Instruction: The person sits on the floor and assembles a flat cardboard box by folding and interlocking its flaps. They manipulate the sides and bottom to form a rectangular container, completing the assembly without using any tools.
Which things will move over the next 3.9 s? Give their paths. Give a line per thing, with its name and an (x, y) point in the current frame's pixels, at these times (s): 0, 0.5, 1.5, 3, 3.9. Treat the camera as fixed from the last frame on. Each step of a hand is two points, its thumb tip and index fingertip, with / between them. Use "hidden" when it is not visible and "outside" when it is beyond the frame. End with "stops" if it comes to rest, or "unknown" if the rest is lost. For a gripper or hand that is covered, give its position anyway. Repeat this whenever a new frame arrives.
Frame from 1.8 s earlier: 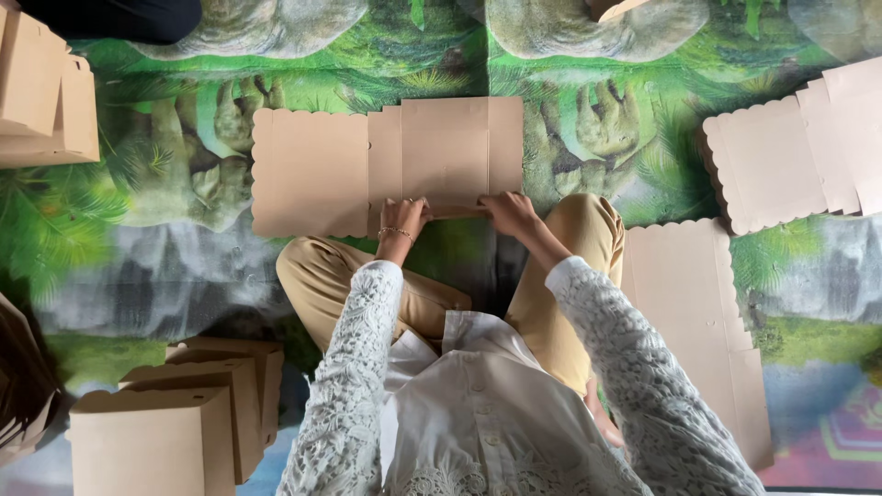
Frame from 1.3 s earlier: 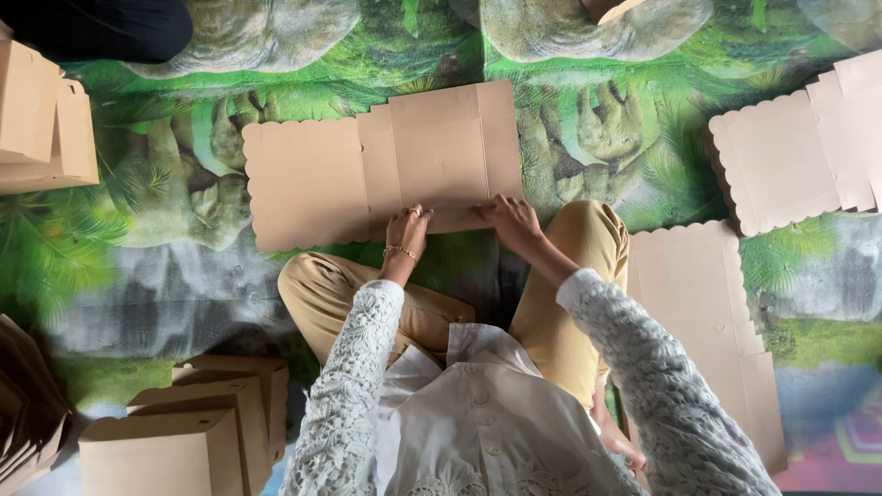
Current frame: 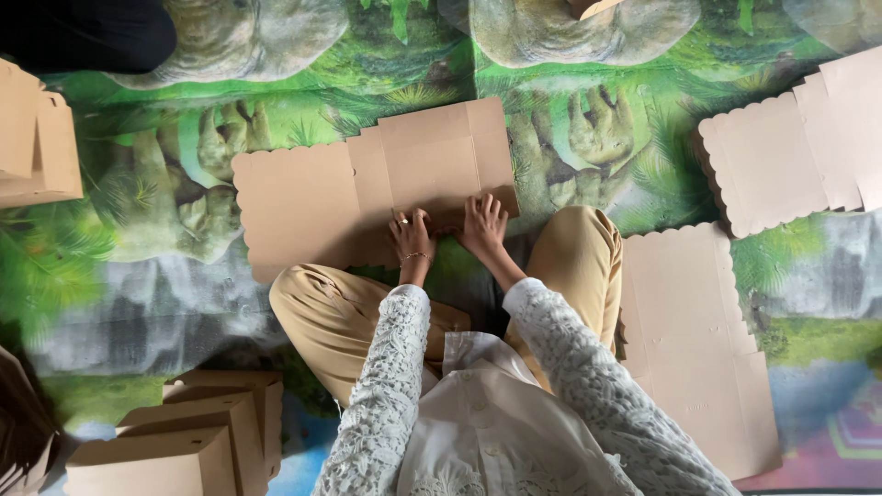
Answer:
brown scalloped cardboard box blank: (376, 187) (376, 185) (377, 186) (409, 181) (407, 173)
left hand: (440, 232)/(424, 222) (435, 229)/(421, 221) (391, 233)/(389, 227) (412, 233)/(411, 226) (409, 233)/(386, 211)
right hand: (450, 232)/(471, 209) (509, 219)/(508, 196) (463, 220)/(453, 188) (449, 238)/(441, 219) (436, 219)/(439, 203)

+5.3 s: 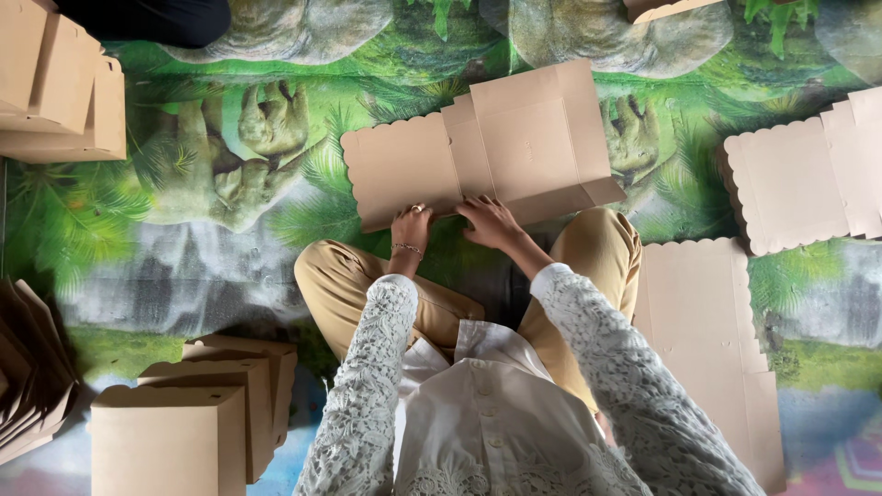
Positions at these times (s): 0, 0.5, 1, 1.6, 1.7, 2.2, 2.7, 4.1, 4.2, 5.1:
brown scalloped cardboard box blank: (474, 154) (474, 152) (473, 149) (477, 150) (475, 151) (469, 150) (474, 148) (482, 150) (482, 156) (406, 118)
left hand: (433, 215)/(432, 215) (431, 211)/(428, 201) (416, 222)/(418, 213) (423, 220)/(405, 211) (420, 221)/(404, 213) (381, 225)/(360, 214) (371, 230)/(352, 206) (404, 225)/(395, 219) (381, 210)/(356, 198) (449, 241)/(451, 252)
right hand: (463, 229)/(455, 209) (458, 208)/(453, 195) (459, 210)/(454, 190) (433, 215)/(443, 202) (441, 217)/(442, 203) (455, 206)/(454, 190) (453, 208)/(458, 188) (415, 230)/(412, 227) (420, 236)/(418, 233) (478, 259)/(469, 233)

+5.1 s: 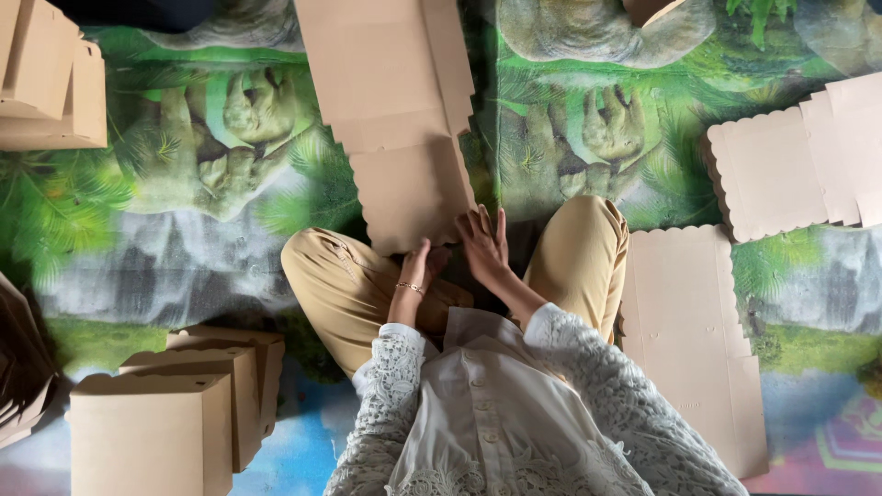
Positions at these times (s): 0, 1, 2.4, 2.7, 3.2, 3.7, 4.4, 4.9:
brown scalloped cardboard box blank: (394, 103) (409, 103) (406, 90) (407, 90) (405, 92) (405, 94) (396, 94) (431, 124)
left hand: (438, 228)/(440, 239) (436, 230)/(437, 223) (437, 212)/(429, 206) (440, 209)/(426, 207) (429, 222)/(418, 200) (401, 220)/(386, 209) (401, 215)/(391, 204) (409, 197)/(423, 153)
right hand: (467, 247)/(458, 220) (473, 229)/(475, 194) (469, 201)/(477, 190) (472, 195)/(478, 175) (455, 208)/(459, 189) (485, 201)/(486, 182) (436, 214)/(424, 189) (488, 213)/(474, 217)

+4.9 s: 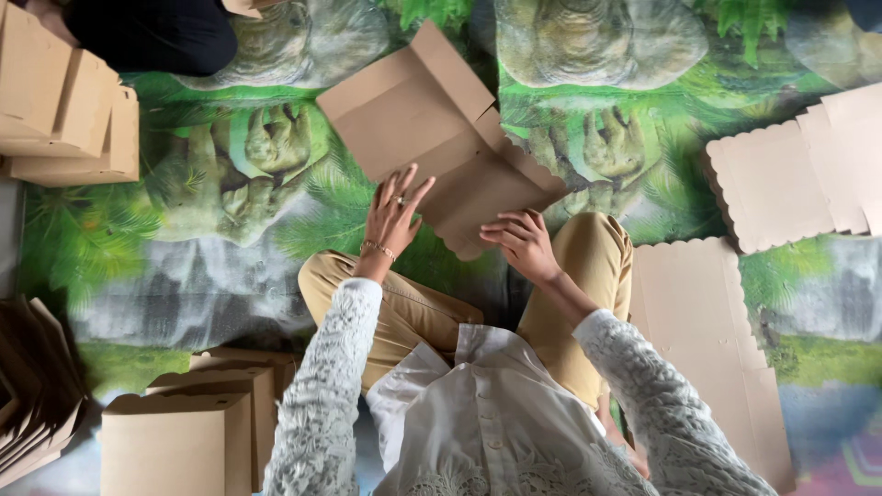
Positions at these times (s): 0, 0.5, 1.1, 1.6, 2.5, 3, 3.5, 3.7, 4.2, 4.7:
brown scalloped cardboard box blank: (438, 149) (404, 165) (399, 181) (382, 197) stops
left hand: (419, 217)/(431, 176) (421, 219)/(438, 205) (438, 236)/(445, 225) (433, 237)/(432, 237) (440, 238)/(429, 232) (434, 235)/(422, 229) (419, 236)/(406, 227) (419, 235)/(405, 227) (461, 233)/(472, 215) (490, 248)/(490, 235)
right hand: (495, 231)/(482, 235) (528, 229)/(509, 215) (498, 252)/(492, 224) (490, 233)/(486, 232) (474, 228)/(474, 216) (471, 228)/(465, 215) (486, 208)/(496, 203) (483, 204)/(494, 201) (503, 240)/(505, 224) (505, 219)/(509, 219)

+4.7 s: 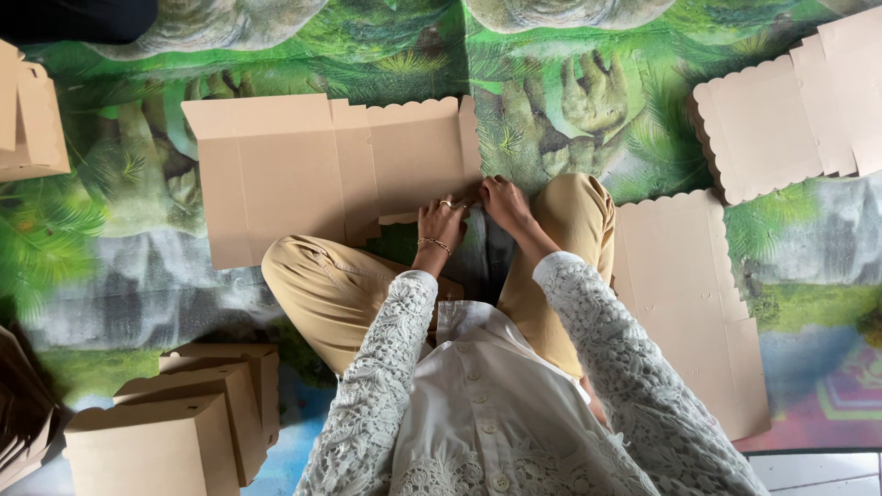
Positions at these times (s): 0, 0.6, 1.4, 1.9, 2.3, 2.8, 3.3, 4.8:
brown scalloped cardboard box blank: (340, 171) (340, 170) (347, 172) (347, 173) (394, 155) (395, 147) (399, 145) (392, 141)
left hand: (464, 223)/(464, 209) (465, 222)/(464, 214) (398, 226)/(398, 212) (405, 231)/(395, 201) (421, 232)/(410, 197) (415, 210)/(411, 198) (414, 192)/(406, 190) (412, 189)/(399, 186)
right hand: (480, 190)/(484, 190) (484, 199)/(487, 184) (474, 190)/(489, 187) (486, 173)/(486, 170) (499, 166)/(501, 154) (441, 210)/(436, 189) (432, 189)/(434, 182) (432, 183)/(440, 174)

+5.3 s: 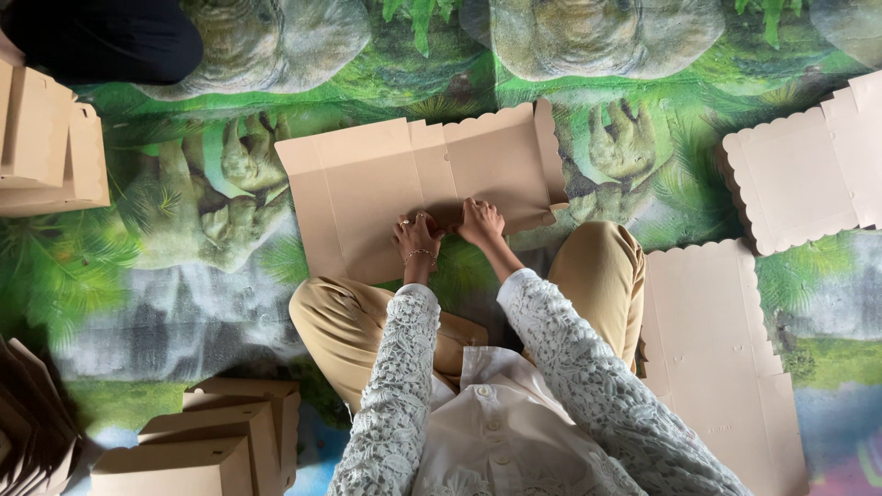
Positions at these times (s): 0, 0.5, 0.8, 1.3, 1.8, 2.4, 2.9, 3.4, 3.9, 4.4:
brown scalloped cardboard box blank: (425, 189) (426, 187) (424, 187) (442, 178) (485, 176) (484, 175) (479, 172) stops
left hand: (445, 233)/(429, 228) (435, 230)/(421, 228) (431, 232)/(419, 231) (431, 279)/(416, 234) (429, 242)/(425, 239) (429, 216)/(417, 203) (430, 237)/(436, 211) (433, 231)/(426, 204) (431, 229)/(420, 211) (403, 232)/(375, 197)
right hand: (466, 228)/(466, 218) (471, 221)/(471, 215) (471, 230)/(468, 213) (481, 214)/(474, 210) (509, 224)/(512, 228) (474, 226)/(495, 229) (473, 219)/(483, 212) (444, 230)/(455, 220) (447, 228)/(455, 214) (464, 222)/(473, 205)

